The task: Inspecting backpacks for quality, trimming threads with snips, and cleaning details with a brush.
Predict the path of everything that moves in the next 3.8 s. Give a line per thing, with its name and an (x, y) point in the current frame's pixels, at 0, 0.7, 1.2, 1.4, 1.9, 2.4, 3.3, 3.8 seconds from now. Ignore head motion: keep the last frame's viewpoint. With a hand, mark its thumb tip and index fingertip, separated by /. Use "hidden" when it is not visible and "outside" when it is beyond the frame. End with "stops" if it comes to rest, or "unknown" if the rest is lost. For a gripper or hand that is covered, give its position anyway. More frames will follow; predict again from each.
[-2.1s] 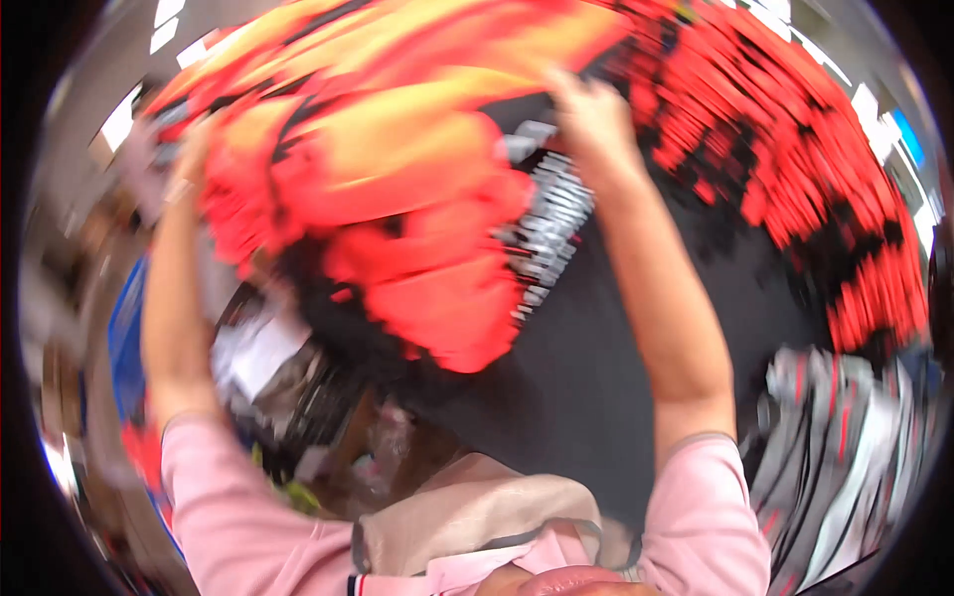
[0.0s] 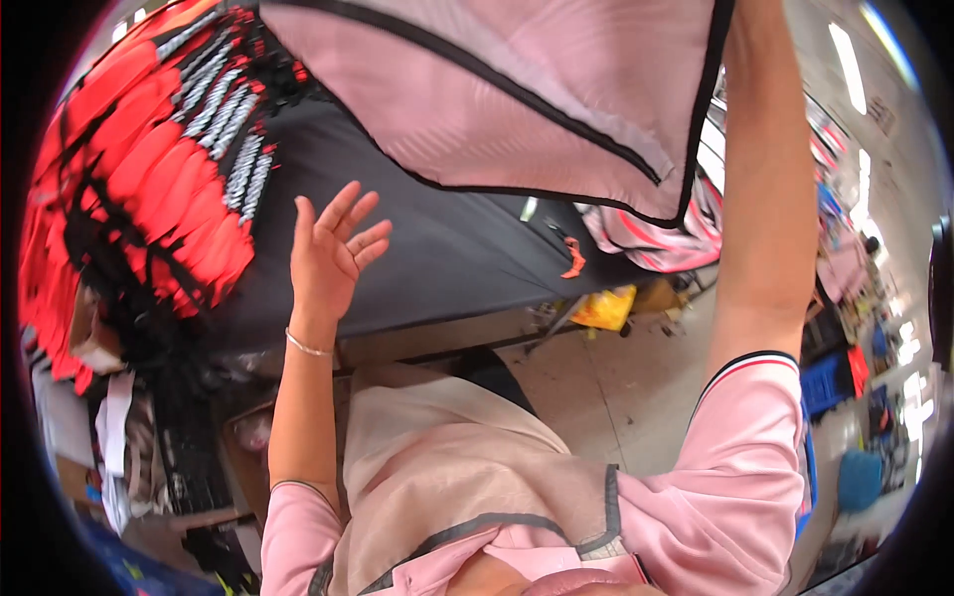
pink and grey patterned bag: (522, 89) (473, 291) (460, 285) (441, 279) (318, 178) (265, 181) (385, 275) (380, 285)
black thread snips with orange cord: (560, 235) (560, 235) (560, 235) (560, 235) (560, 235) (560, 235) (509, 216) (438, 292)
left hand: (298, 197)/(357, 187) (350, 289)/(309, 264) (285, 197)/(260, 183) (275, 207)/(259, 194) (337, 253)/(254, 115) (117, 150)/(127, 157) (359, 347)/(357, 369) (347, 379)/(356, 380)

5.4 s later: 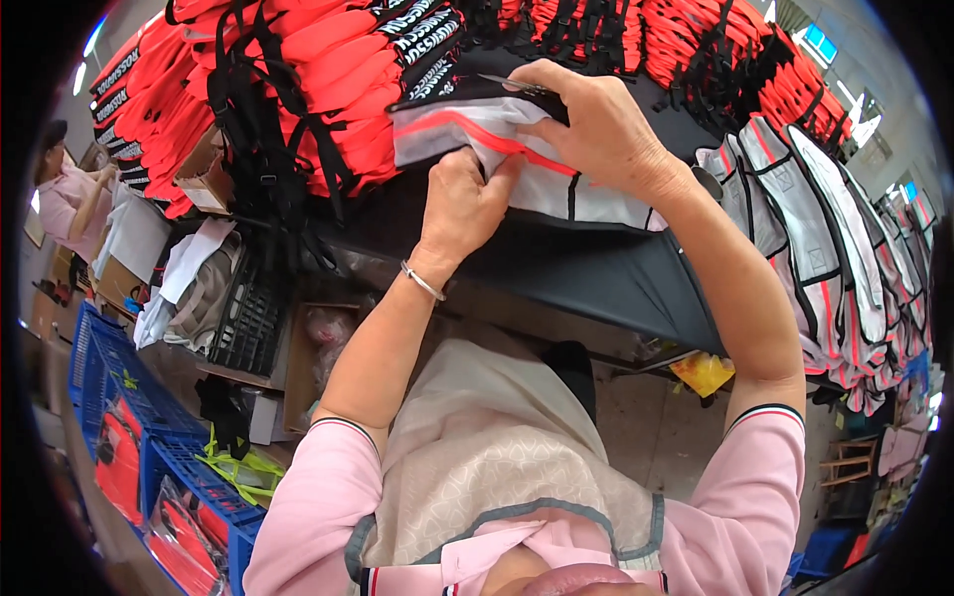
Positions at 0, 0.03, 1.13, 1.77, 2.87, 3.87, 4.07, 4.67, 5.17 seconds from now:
pink and grey patterned bag: (529, 164) (528, 166) (488, 158) (509, 208) (520, 239) (508, 270) (506, 279) (512, 283) (514, 283)
black thread snips with orange cord: (529, 91) (528, 93) (533, 112) (566, 304) (447, 188) (436, 363) (431, 393) (444, 332) (457, 324)
left hand: (517, 162)/(503, 170) (518, 167)/(505, 177) (524, 183)/(520, 186) (443, 260)/(445, 237) (526, 266)/(398, 199) (324, 261)/(330, 259) (395, 322)/(386, 340) (415, 334)/(411, 339) (431, 327)/(442, 315)
right hand: (527, 123)/(514, 84) (529, 126)/(516, 86) (548, 130)/(528, 71) (578, 319)/(559, 273) (468, 194)/(473, 186) (458, 360)/(443, 342) (450, 386)/(434, 371) (455, 357)/(447, 322) (471, 348)/(479, 325)

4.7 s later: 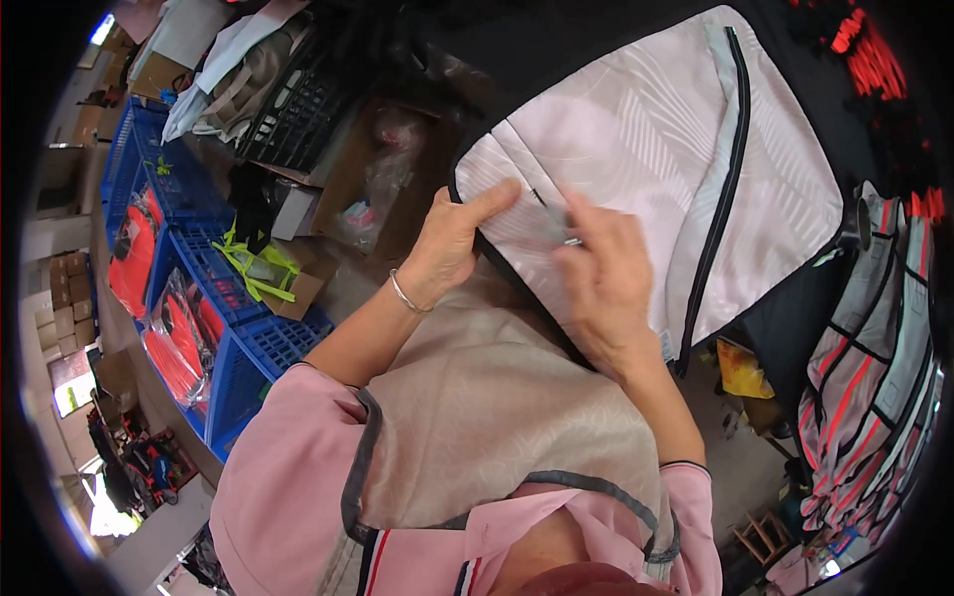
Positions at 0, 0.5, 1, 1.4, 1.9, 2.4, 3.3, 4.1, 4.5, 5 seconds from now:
pink and grey patterned bag: (656, 186) (666, 194) (667, 198) (667, 201) (666, 204) (666, 197) (646, 185) stops
black thread snips with orange cord: (563, 226) (588, 225) (606, 239) (597, 234) (637, 227) (607, 221) (637, 150) (605, 203) (622, 208) (659, 181)
left hand: (509, 188)/(499, 187) (537, 194)/(553, 179) (539, 196)/(560, 185) (541, 192)/(564, 186) (547, 187)/(575, 183) (547, 181)/(574, 179) (554, 182)/(541, 151) (567, 178)/(566, 158) (562, 182)/(560, 160) (590, 243)/(580, 209)
right hand: (553, 249)/(566, 204) (578, 247)/(604, 227) (599, 256)/(622, 242) (595, 253)/(618, 231) (611, 229)/(641, 213) (614, 239)/(626, 210) (631, 157)/(640, 154) (602, 220)/(627, 205) (620, 222)/(643, 213) (656, 177)/(656, 177)

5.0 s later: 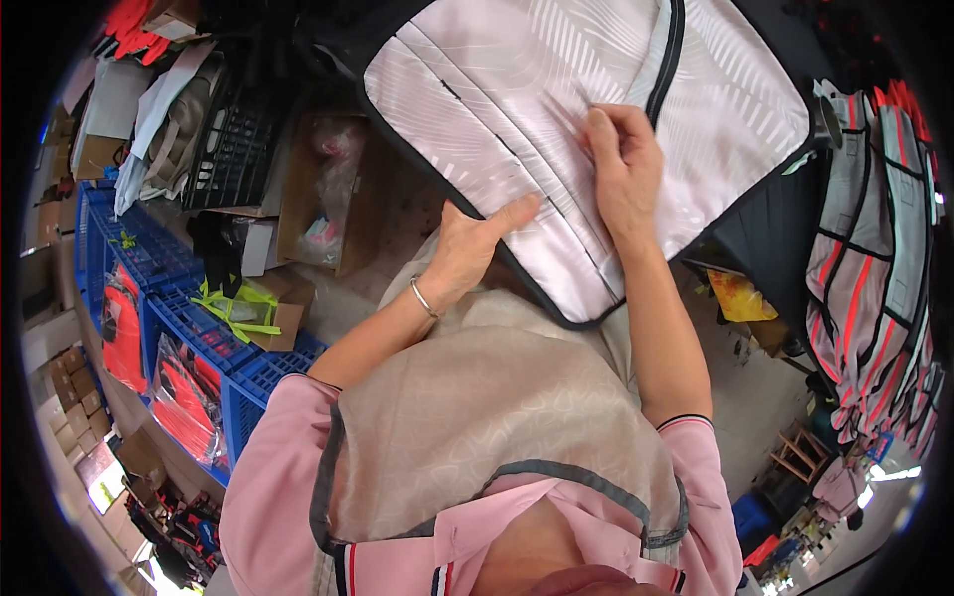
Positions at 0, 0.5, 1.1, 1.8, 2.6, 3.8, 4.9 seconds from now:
pink and grey patterned bag: (584, 119) (579, 127) (577, 125) (569, 100) (576, 110) (581, 86) (586, 62)
black thread snips with orange cord: (593, 119) (579, 206) (586, 207) (608, 171) (591, 207) (538, 81) (704, 105)
left hand: (535, 202)/(520, 170) (537, 197)/(529, 178) (544, 196)/(534, 184) (535, 187)/(529, 166) (547, 189)/(544, 177) (535, 187)/(538, 177) (423, 18)/outside
right hand: (588, 115)/(590, 116) (582, 226)/(603, 205) (588, 221)/(607, 212) (574, 192)/(614, 141) (589, 218)/(612, 210) (504, 122)/(551, 70) (696, 105)/(718, 90)

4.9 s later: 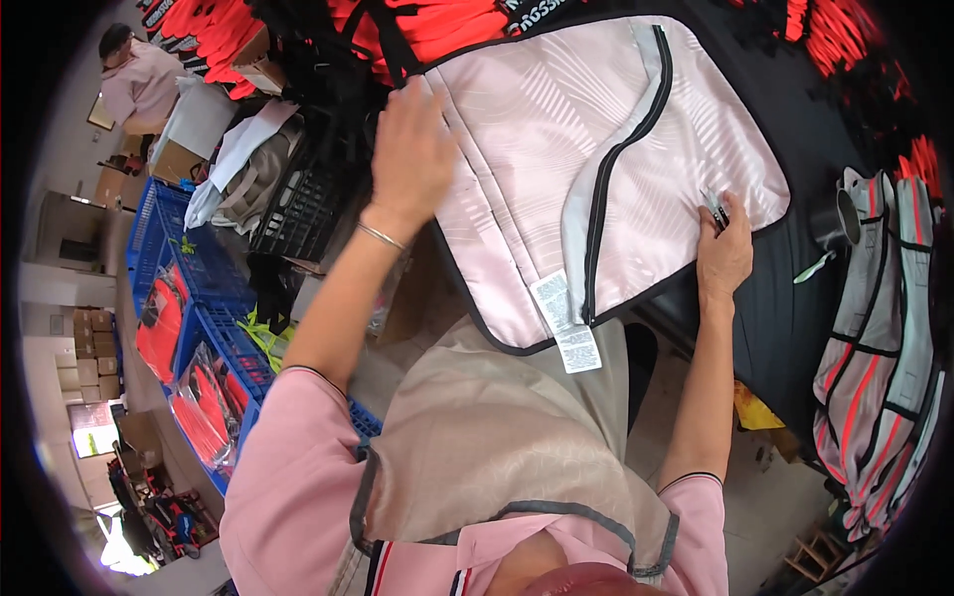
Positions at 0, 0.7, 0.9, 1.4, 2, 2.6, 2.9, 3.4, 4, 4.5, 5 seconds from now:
pink and grey patterned bag: (589, 179) (612, 219) (572, 197) (603, 200) (590, 181) (592, 183) (590, 180) (581, 191) (591, 204) (589, 206) (601, 215)
black thread snips with orange cord: (717, 212) (812, 319) (811, 317) (808, 311) (804, 303) stops
white and green toothbrush: (812, 268) (812, 268) (812, 268) (812, 268) (820, 265) (862, 228) (844, 214) (854, 223) (626, 82) (601, 71) (628, 198)
left hand: (454, 133)/(441, 88) (545, 325)/(590, 296) (403, 154)/(382, 113) (422, 138)/(422, 123) (402, 104)/(411, 76) (589, 76)/(622, 79) (574, 85)/(595, 72) (583, 45)/(570, 30) (575, 75)/(582, 72) (577, 81)/(587, 81) (537, 92)/(536, 77)
right hand: (707, 213)/(729, 194) (809, 315)/(826, 314) (820, 270)/(833, 259) (420, 392)/(414, 380) (804, 257)/(818, 275) (866, 256)/(868, 257) (853, 223)/(852, 222) (865, 245)/(865, 246) (655, 117)/(653, 105) (631, 107)/(624, 91) (643, 230)/(644, 214)

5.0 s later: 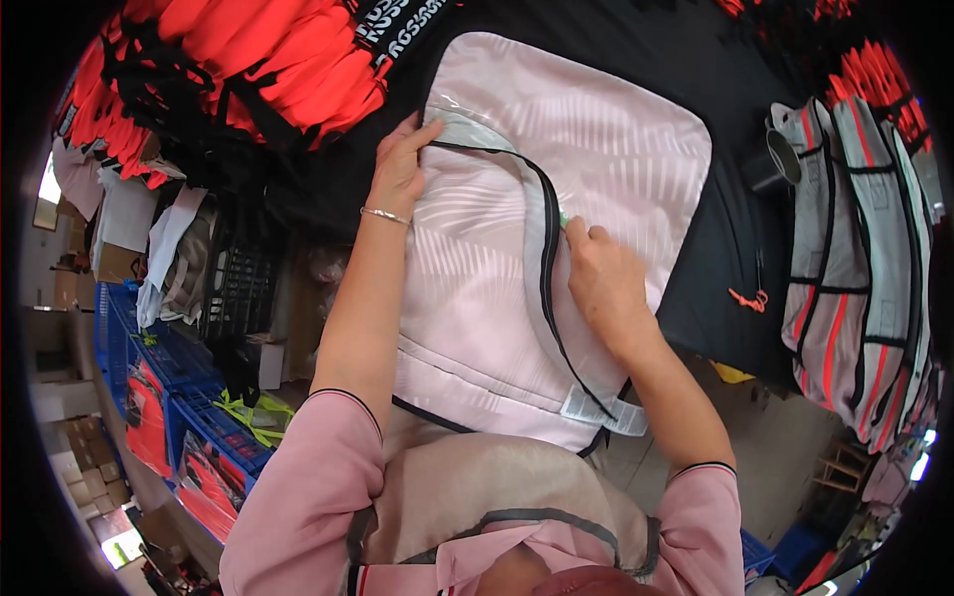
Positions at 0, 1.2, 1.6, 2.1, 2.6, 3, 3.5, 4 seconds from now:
pink and grey patterned bag: (537, 231) (515, 249) (508, 269) (496, 285) (497, 294) (492, 292) (498, 246) (348, 96)
white and green toothbrush: (560, 218) (549, 327) (558, 372) (610, 383) (570, 360) (570, 354) (752, 261) (766, 261)
left hand: (445, 122)/(442, 104) (489, 265)/(497, 271) (477, 277)/(481, 285) (495, 330)/(500, 336) (492, 330)/(492, 336) (479, 323)/(496, 328) (444, 414)/(458, 387) (176, 217)/(209, 169)
right hand: (582, 245)/(581, 227) (571, 384)/(573, 344) (590, 412)/(581, 378) (646, 415)/(633, 386) (624, 401)/(605, 367) (620, 390)/(602, 362) (733, 282)/(746, 274) (749, 283)/(757, 275)

